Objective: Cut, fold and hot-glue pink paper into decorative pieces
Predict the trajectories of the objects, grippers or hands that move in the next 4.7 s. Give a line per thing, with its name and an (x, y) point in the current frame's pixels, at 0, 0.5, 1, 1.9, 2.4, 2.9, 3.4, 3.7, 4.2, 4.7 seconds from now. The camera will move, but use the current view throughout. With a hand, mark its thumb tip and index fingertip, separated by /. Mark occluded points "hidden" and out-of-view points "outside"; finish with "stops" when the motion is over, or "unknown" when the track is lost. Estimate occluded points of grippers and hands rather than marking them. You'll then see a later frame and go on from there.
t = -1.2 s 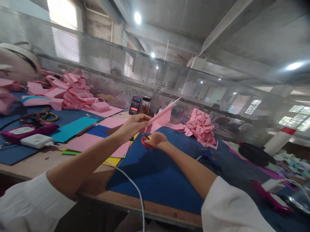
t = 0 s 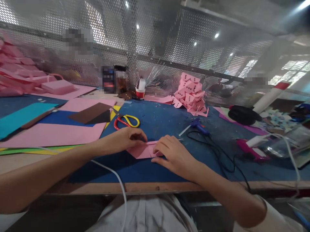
left hand: (144, 144)/(146, 143) (146, 151)/(147, 154) (149, 154)/(147, 152) (150, 150)/(151, 149) (148, 149)/(151, 149) (149, 148)/(150, 148) stops
right hand: (153, 161)/(156, 154) (153, 159)/(156, 154) (155, 152)/(158, 152) stops

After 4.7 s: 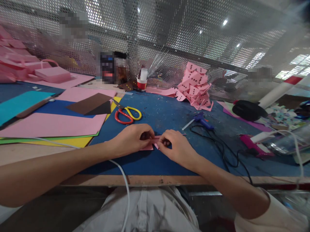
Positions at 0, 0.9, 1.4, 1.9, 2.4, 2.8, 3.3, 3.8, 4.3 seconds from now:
right hand: (159, 144)/(162, 146) (160, 144)/(163, 146) (158, 141)/(161, 146) (158, 141)/(162, 145) (159, 144)/(162, 147) (158, 144)/(162, 147) (159, 145)/(163, 147) (163, 143)/(156, 146) (161, 145)/(155, 146)

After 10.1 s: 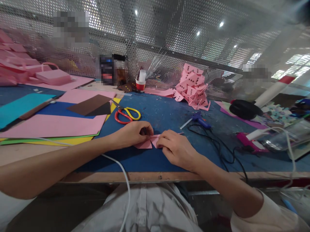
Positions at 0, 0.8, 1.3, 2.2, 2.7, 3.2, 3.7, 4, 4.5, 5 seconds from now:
folded pink paper piece: (152, 140) (157, 141) (154, 144) (162, 156) (161, 155) stops
left hand: (149, 137)/(151, 136) (151, 147)/(150, 142) (147, 149)/(146, 150) (150, 153)/(150, 155) (149, 150)/(151, 152) (148, 147)/(149, 151) stops
right hand: (164, 146)/(158, 148) (166, 140)/(158, 136) (164, 140)/(158, 138) (165, 139)/(161, 138) (159, 146)/(157, 146) (157, 149)/(157, 147) stops

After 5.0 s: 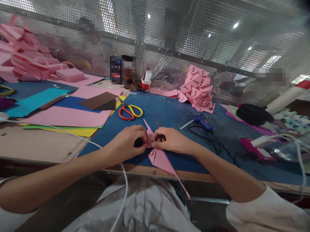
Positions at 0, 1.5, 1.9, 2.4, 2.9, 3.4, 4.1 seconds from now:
left hand: (146, 143)/(146, 145) (145, 149)/(146, 151) (144, 150)/(149, 150) (140, 152)/(147, 151) (137, 151)/(147, 150) stops
right hand: (153, 145)/(154, 143) (153, 146)/(154, 143) (154, 146)/(154, 144) (156, 146)/(154, 144) (155, 142)/(154, 143) (153, 144)/(155, 143) (157, 137)/(158, 138)

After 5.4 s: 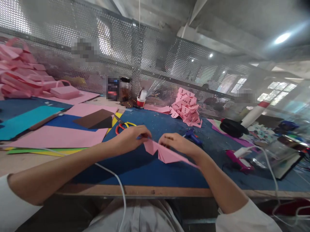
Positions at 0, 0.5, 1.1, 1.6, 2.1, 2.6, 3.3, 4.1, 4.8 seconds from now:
folded pink paper piece: (162, 151) (156, 131) (149, 144) (145, 151) (142, 155) (142, 156) (142, 156) (144, 160) (148, 159)
left hand: (146, 138)/(150, 139) (145, 134)/(145, 133) (150, 139)/(146, 143) (151, 140)/(149, 143) (150, 140)/(147, 143) (149, 140)/(147, 143) (149, 140)/(147, 143) (151, 139)/(150, 141) (152, 140)/(150, 135)
right hand: (161, 139)/(160, 146) (166, 125)/(163, 127) (160, 130)/(163, 135) (156, 132)/(155, 135) (152, 137)/(151, 138) (151, 138)/(151, 139) (151, 138)/(151, 139) (152, 141)/(148, 139) (154, 135)/(153, 137)

